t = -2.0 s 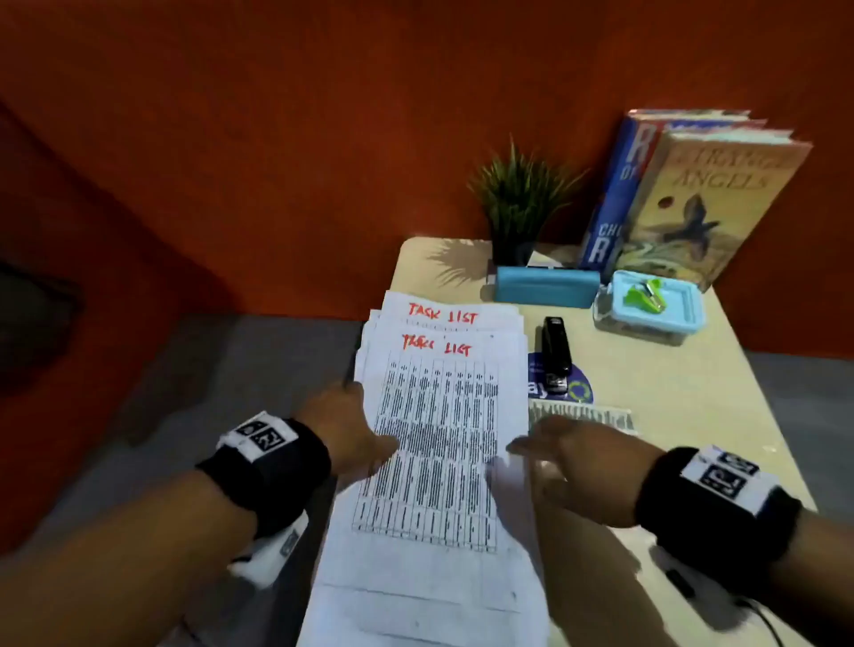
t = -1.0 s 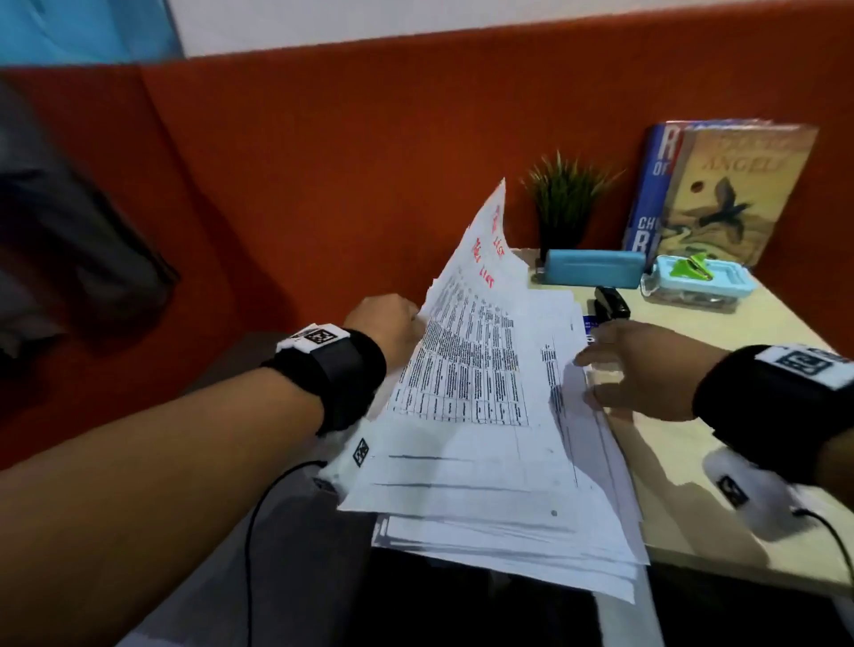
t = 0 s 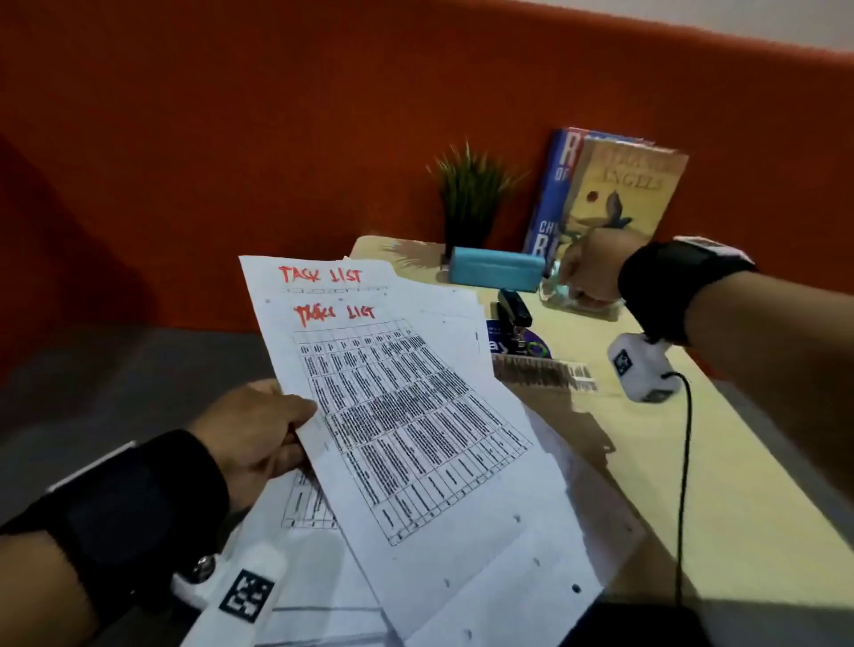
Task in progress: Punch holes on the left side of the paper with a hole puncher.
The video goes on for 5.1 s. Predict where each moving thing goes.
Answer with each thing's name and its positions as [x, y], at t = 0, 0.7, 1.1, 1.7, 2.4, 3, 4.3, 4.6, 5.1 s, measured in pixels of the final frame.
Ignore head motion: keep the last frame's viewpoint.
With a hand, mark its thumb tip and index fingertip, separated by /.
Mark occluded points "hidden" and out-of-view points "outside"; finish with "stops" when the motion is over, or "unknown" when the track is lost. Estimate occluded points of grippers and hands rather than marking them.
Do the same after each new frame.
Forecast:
white sheets headed TASK LIST in red: [407, 427] [419, 409] hidden hidden [413, 344] [406, 334] [379, 382] [383, 386] [381, 356]
green staple remover: [583, 272] [580, 268] hidden hidden [387, 392] [377, 386] [401, 381] [415, 386] [384, 406]

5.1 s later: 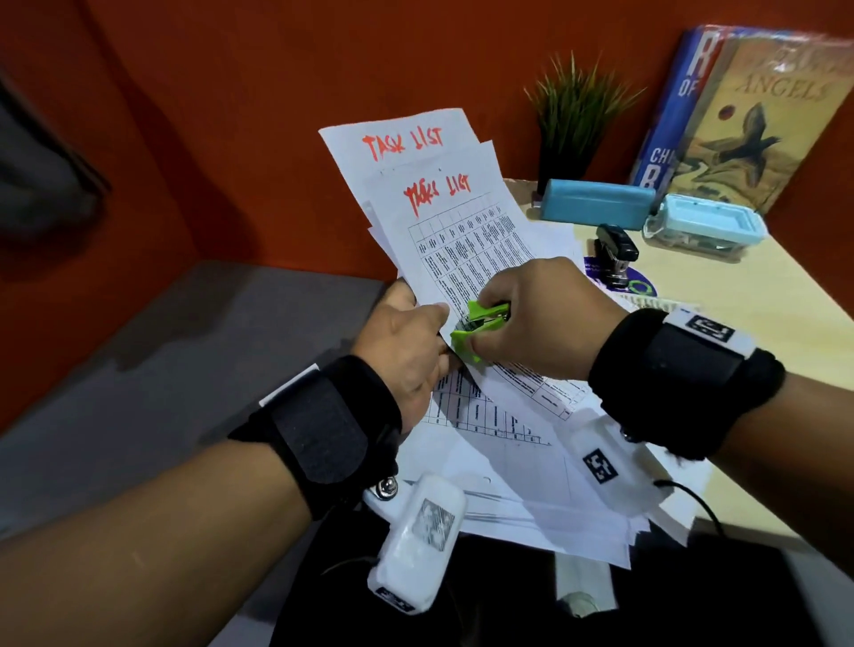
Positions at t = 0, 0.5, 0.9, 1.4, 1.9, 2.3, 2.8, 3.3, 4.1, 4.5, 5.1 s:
white sheets headed TASK LIST in red: [480, 273] [478, 270] [470, 291] [480, 315] [487, 316] [486, 284] [488, 283] [472, 294] [473, 316] [488, 322] [503, 311]
green staple remover: [480, 324] [474, 322] [469, 328] [509, 310] [530, 309] [494, 343] [486, 342] [490, 329] [508, 312] [533, 305] [740, 193]
left hand: [443, 311]/[456, 278] [447, 314]/[461, 288] [431, 335]/[440, 318] [443, 330]/[447, 317] [439, 338]/[453, 314] [443, 328]/[456, 298] [455, 331]/[462, 303] [440, 340]/[436, 319] [450, 337]/[449, 340] [448, 352]/[443, 334] [448, 334]/[456, 310]
right hand: [452, 333]/[475, 308] [452, 332]/[475, 313] [468, 332]/[478, 333] [496, 318]/[522, 305] [501, 325]/[522, 299] [469, 354]/[494, 335] [467, 353]/[494, 339] [491, 330]/[491, 334] [491, 319]/[515, 305] [517, 320]/[508, 286] [728, 199]/[758, 192]

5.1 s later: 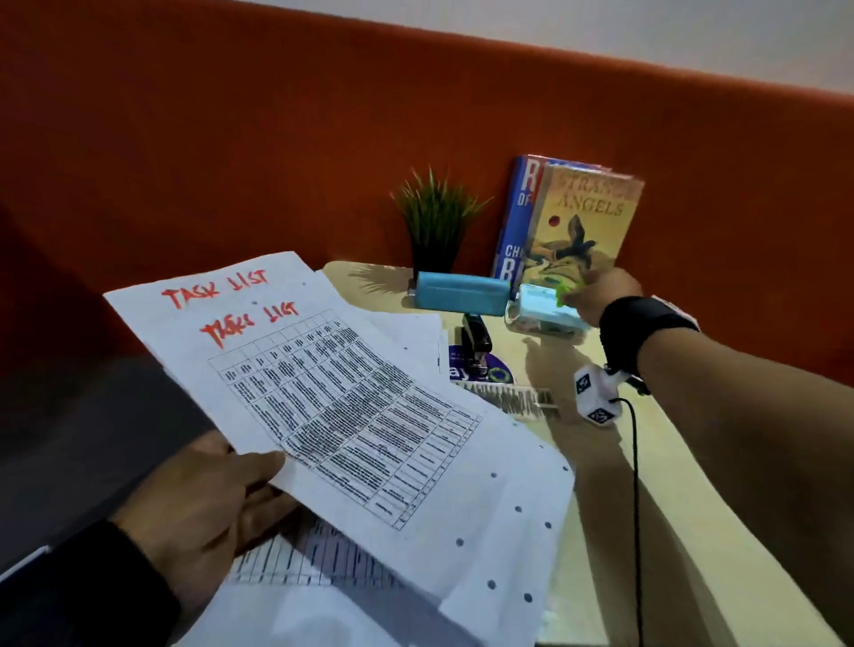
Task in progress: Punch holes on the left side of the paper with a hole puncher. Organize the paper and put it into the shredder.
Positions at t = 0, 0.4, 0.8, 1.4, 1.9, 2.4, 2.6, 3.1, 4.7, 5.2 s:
white sheets headed TASK LIST in red: [354, 420] [375, 406] [420, 354] [423, 312] [450, 271] [428, 356] [396, 411] stops
left hand: [286, 455]/[297, 427] [281, 434]/[292, 410] [305, 410]/[318, 384] [337, 416]/[309, 430] [292, 352]/[316, 374] [247, 433]/[234, 445] [263, 455]/[274, 453] [268, 462]/[288, 461] unknown
right hand: [560, 295]/[583, 288] [553, 300]/[575, 290] [460, 321]/[449, 334] [428, 228]/[431, 224] [488, 250]/[514, 251] [484, 357]/[472, 340] [466, 310]/[458, 300] [442, 494]/[447, 467] outside unknown

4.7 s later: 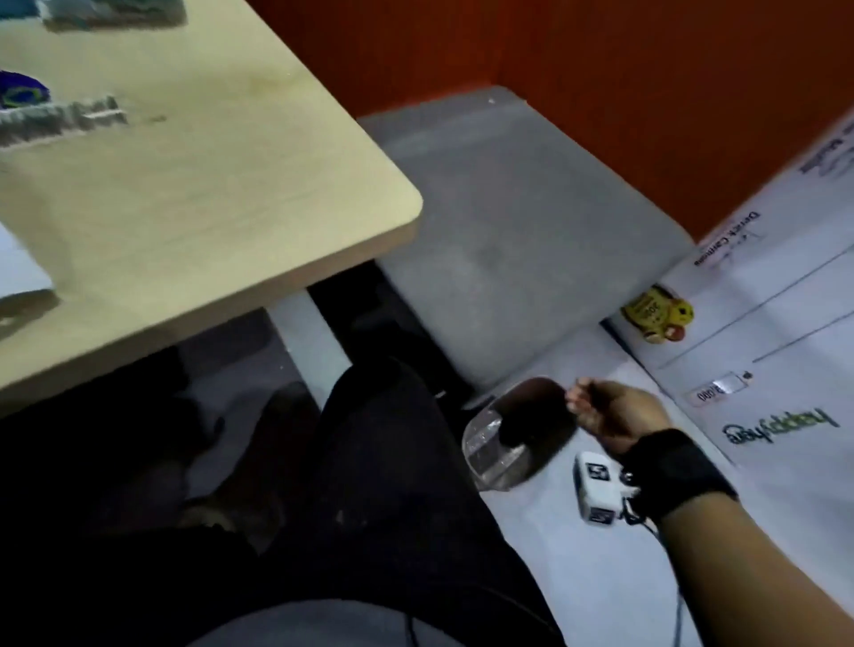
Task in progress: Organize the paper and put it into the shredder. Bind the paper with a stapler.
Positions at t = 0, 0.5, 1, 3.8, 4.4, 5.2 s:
white sheets headed TASK LIST in red: [16, 267] [16, 267] outside outside outside outside

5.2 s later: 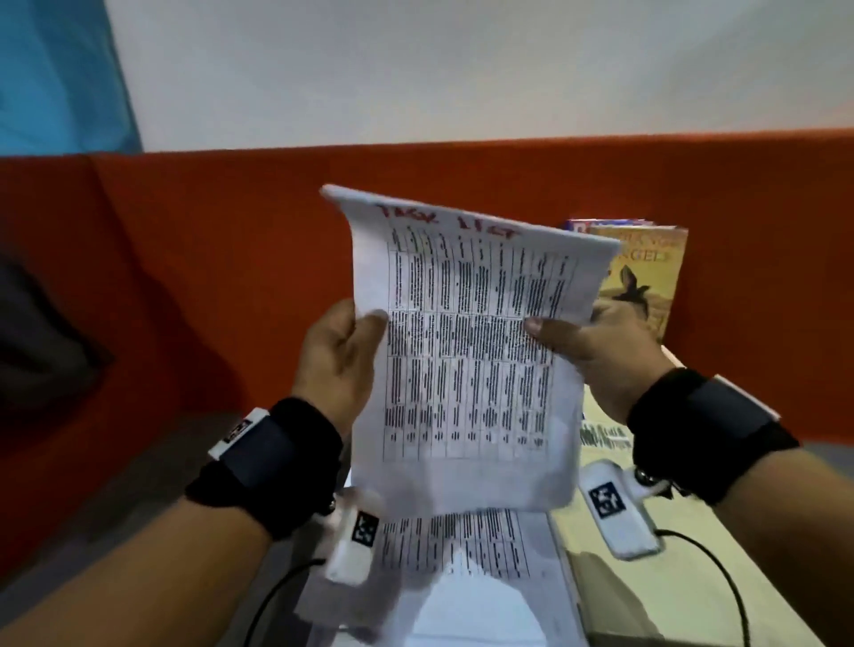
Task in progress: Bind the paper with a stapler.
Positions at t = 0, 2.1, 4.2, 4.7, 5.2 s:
white sheets headed TASK LIST in red: [467, 347] [400, 427] hidden hidden [423, 366]
black stapler: hidden [530, 370] [602, 278] hidden hidden
left hand: [377, 306]/[369, 336] [342, 402]/[358, 396] unknown
right hand: [526, 321]/[526, 301] [526, 360]/[542, 371] [598, 251]/[605, 254] unknown

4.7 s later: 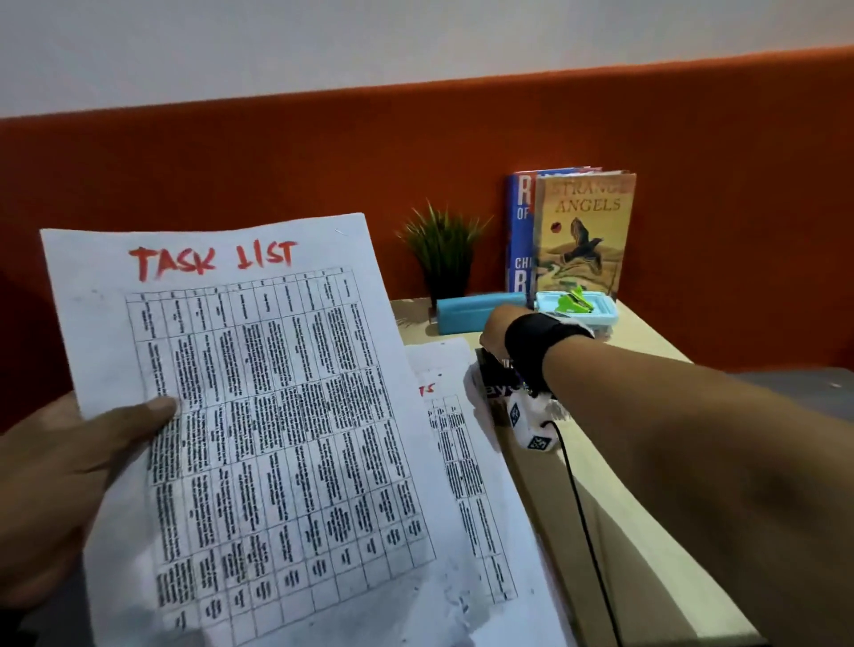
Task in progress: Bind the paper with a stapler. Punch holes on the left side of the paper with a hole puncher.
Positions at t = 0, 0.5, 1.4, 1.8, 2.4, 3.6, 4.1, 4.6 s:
white sheets headed TASK LIST in red: hidden [363, 360] [701, 463] [689, 464] stops
green staple remover: [575, 302] [575, 302] [575, 302] [575, 302] [575, 302] [575, 302] [544, 283] [515, 265]
white sheets headed Task List in black and TASKS LISTS in red: [460, 480] [460, 480] [460, 480] [384, 537] [346, 525] hidden hidden [371, 437]

